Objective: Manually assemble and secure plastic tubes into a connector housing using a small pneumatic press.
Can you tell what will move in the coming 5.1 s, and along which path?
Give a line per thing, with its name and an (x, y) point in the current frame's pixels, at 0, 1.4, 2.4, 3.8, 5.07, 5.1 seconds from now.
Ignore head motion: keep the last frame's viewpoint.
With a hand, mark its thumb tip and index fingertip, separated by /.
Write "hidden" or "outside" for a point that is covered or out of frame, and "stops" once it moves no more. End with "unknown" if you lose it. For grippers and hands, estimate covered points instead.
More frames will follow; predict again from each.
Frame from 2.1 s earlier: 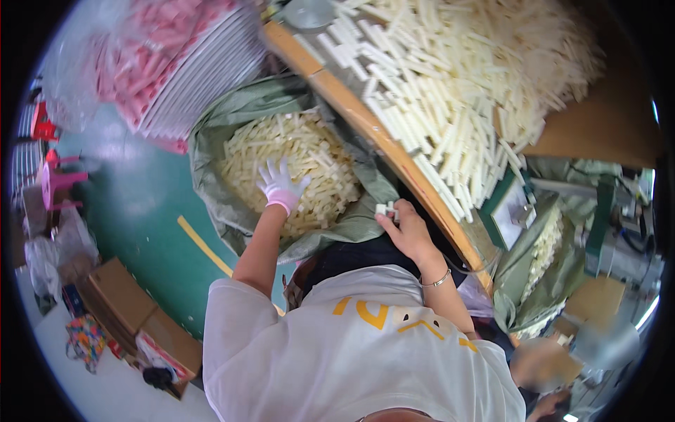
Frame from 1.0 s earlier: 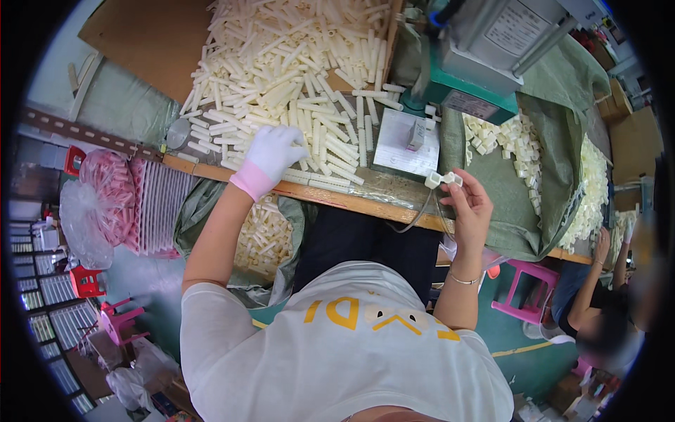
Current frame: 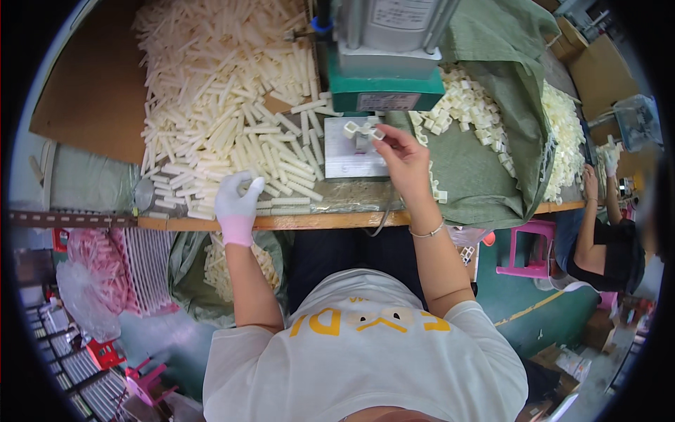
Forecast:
white plastic connector housing: hidden hidden hidden (506, 134) (362, 135) (363, 135)
bunch of white plastic tubes: (245, 185) (331, 134) hidden hidden hidden hidden
bunch of white plastic tubes: hidden hidden hidden (230, 174) (276, 150) (285, 145)
heap of white connector housings: (467, 108) (467, 108) (426, 103) (474, 130) stops
left hand: (265, 180)/(254, 179) (344, 136)/(336, 130) (291, 221)/(288, 220) (243, 168)/(243, 166) (302, 154)/(294, 144) (313, 148)/(305, 136)
right hand: (375, 143)/(378, 129) (477, 126)/(476, 117) outside (501, 131)/(497, 137) (380, 143)/(379, 129) (381, 143)/(380, 129)

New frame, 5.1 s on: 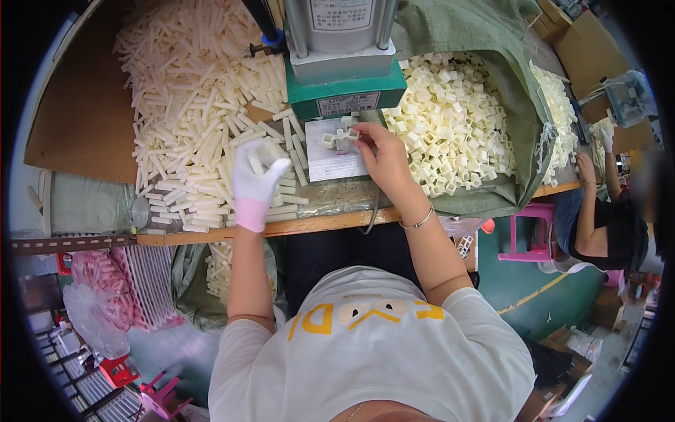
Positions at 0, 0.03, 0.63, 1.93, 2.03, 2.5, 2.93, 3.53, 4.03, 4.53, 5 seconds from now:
white plastic connector housing: (341, 136) (341, 136) (345, 134) (341, 134) (267, 137) hidden hidden hidden hidden hidden hidden
white plastic connector housing: hidden hidden hidden hidden hidden (384, 120) (342, 133) (350, 131) (342, 132) hidden hidden
white plastic connector housing: hidden hidden hidden hidden hidden hidden hidden hidden hidden (433, 126) (343, 132)
bunch of white plastic tubes: (258, 159) (265, 154) (322, 126) (318, 135) (255, 137) hidden hidden hidden hidden hidden hidden
bunch of white plastic tubes: hidden hidden hidden hidden hidden hidden (282, 134) (325, 131) (318, 136) hidden hidden
left hand: (283, 160)/(275, 151) (292, 154)/(285, 143) (340, 129)/(330, 119) (326, 132)/(316, 125) (277, 130)/(270, 125) (256, 137)/(251, 135) (314, 130)/(307, 129) (340, 133)/(332, 123) (336, 132)/(328, 128) (236, 154)/(236, 152) (269, 152)/(269, 146)
right hand: (359, 142)/(357, 128) (360, 142)/(358, 128) (356, 144)/(355, 130) (412, 129)/(426, 124) (419, 129)/(431, 123) (396, 136)/(400, 124) (360, 144)/(358, 130) (364, 146)/(363, 133) (416, 140)/(425, 133) (434, 137)/(434, 123) (361, 148)/(357, 128)

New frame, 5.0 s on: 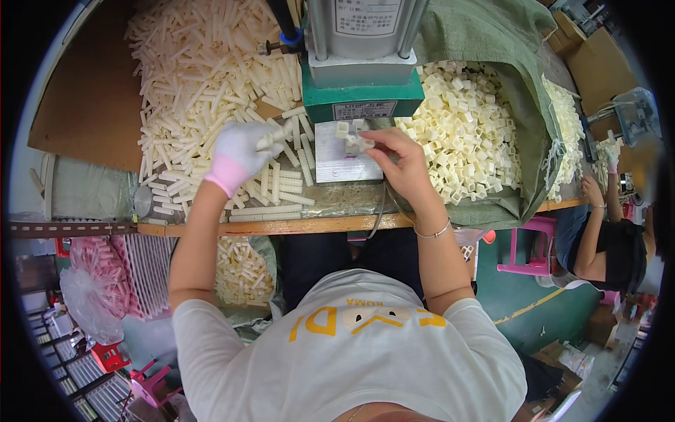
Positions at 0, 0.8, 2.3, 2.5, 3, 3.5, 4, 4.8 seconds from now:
white plastic connector housing: hidden hidden (445, 143) (454, 134) (362, 134) (352, 136) stops
bunch of white plastic tubes: (274, 137) (328, 135) hidden hidden hidden hidden hidden hidden
bunch of white plastic tubes: hidden hidden hidden hidden (260, 164) (304, 183) (331, 130) (338, 138)
left hand: (278, 150)/(278, 144) (349, 140)/(339, 128) (220, 267)/(211, 255) (222, 192)/(228, 186) (274, 172)/(261, 158) (304, 185)/(286, 184) (342, 135)/(335, 126) (354, 139)/(342, 130)
right hand: (371, 153)/(368, 132) (359, 144)/(357, 140) (443, 145)/(449, 137) (454, 141)/(456, 130) (378, 146)/(380, 133) (368, 150)/(369, 139) (365, 150)/(367, 137) (427, 138)/(438, 128)

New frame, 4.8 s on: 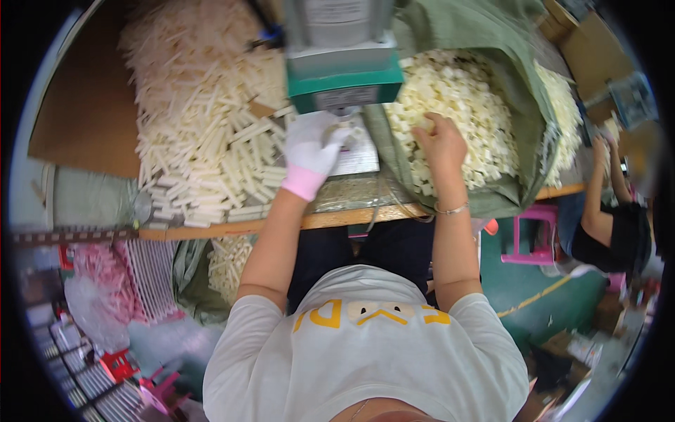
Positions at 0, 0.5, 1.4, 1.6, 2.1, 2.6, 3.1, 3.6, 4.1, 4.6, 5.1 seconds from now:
white plastic connector housing: hidden (444, 114) (345, 134) (347, 128) (350, 127) (262, 137) hidden hidden hidden hidden hidden
white plastic connector housing: hidden hidden hidden hidden hidden (429, 117) (374, 117) (347, 131) (351, 129) (304, 151) hidden
bunch of white plastic tubes: hidden (231, 139) (282, 137) (318, 126) (326, 129) (241, 140) hidden hidden hidden hidden hidden
bunch of white plastic tubes: hidden hidden hidden hidden hidden hidden (251, 138) (312, 130) (326, 127) (270, 140) hidden
left hand: (347, 133)/(335, 124) (242, 141)/(232, 143) (306, 135)/(299, 133) (337, 131)/(333, 125) (342, 130)/(333, 125) (258, 132)/(258, 133) (270, 147)/(259, 143) (335, 126)/(329, 124) (345, 130)/(334, 121) (287, 130)/(282, 128) (287, 145)/(286, 146)
right hand: (421, 129)/(432, 118) (450, 124)/(456, 112) (355, 127)/(358, 141) (351, 127)/(355, 143) (428, 122)/(424, 123) (428, 128)/(436, 117) (384, 129)/(389, 122) (358, 142)/(359, 137) (385, 134)/(391, 129) (422, 121)/(427, 117) (364, 119)/(367, 129)

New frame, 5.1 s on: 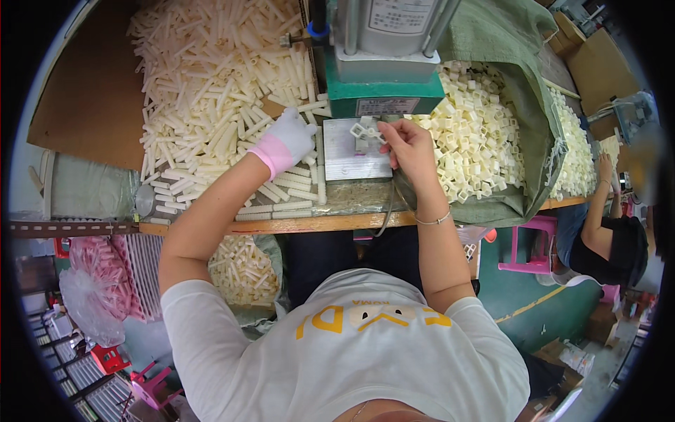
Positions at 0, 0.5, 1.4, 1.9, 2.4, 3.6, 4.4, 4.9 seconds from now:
white plastic connector housing: hidden hidden hidden hidden (453, 134) (369, 133) (296, 137) hidden
bunch of white plastic tubes: (307, 117) (320, 133) (347, 138) (226, 255) hidden hidden hidden hidden
bunch of white plastic tubes: hidden hidden hidden hidden hidden (353, 127) (269, 122) hidden
left hand: (299, 145)/(298, 146) (347, 134)/(342, 137) (361, 135)/(352, 132) (239, 263)/(227, 263) (267, 160)/(279, 153) (364, 138)/(355, 125) (288, 115)/(291, 118) (243, 113)/(242, 112)
right hand: (381, 125)/(383, 135) (368, 130)/(372, 142) (482, 150)/(471, 153) (436, 153)/(445, 147) (448, 141)/(447, 130) (373, 129)/(371, 143) (426, 143)/(429, 136) (421, 136)/(416, 125)

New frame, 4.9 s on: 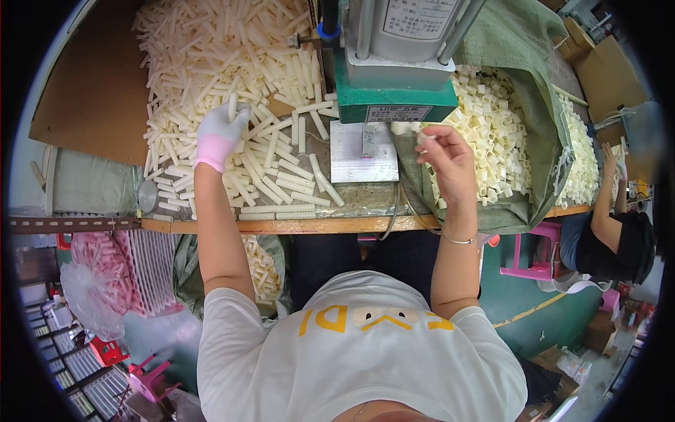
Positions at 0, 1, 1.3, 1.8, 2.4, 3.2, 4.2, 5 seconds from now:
white plastic connector housing: (409, 130) (366, 136) (366, 136) (370, 135) (368, 133) (367, 136) hidden hidden
white plastic connector housing: hidden hidden hidden hidden hidden hidden (451, 143) (385, 137)
bunch of white plastic tubes: (232, 107) (269, 133) (321, 121) (349, 129) (331, 128) (345, 135) hidden hidden
bunch of white plastic tubes: hidden hidden hidden hidden hidden hidden (231, 119) (294, 177)
left hand: (247, 113)/(245, 111) (279, 149)/(266, 143) (348, 123)/(343, 123) (365, 130)/(359, 125) (360, 128)/(351, 112) (369, 136)/(358, 125) (227, 128)/(231, 127) (301, 185)/(287, 182)
right hand: (428, 140)/(423, 128) (388, 146)/(382, 132) (384, 145)/(380, 132) (383, 147)/(378, 132) (383, 147)/(379, 132) (444, 144)/(448, 140) (460, 145)/(457, 135) (409, 146)/(403, 136)

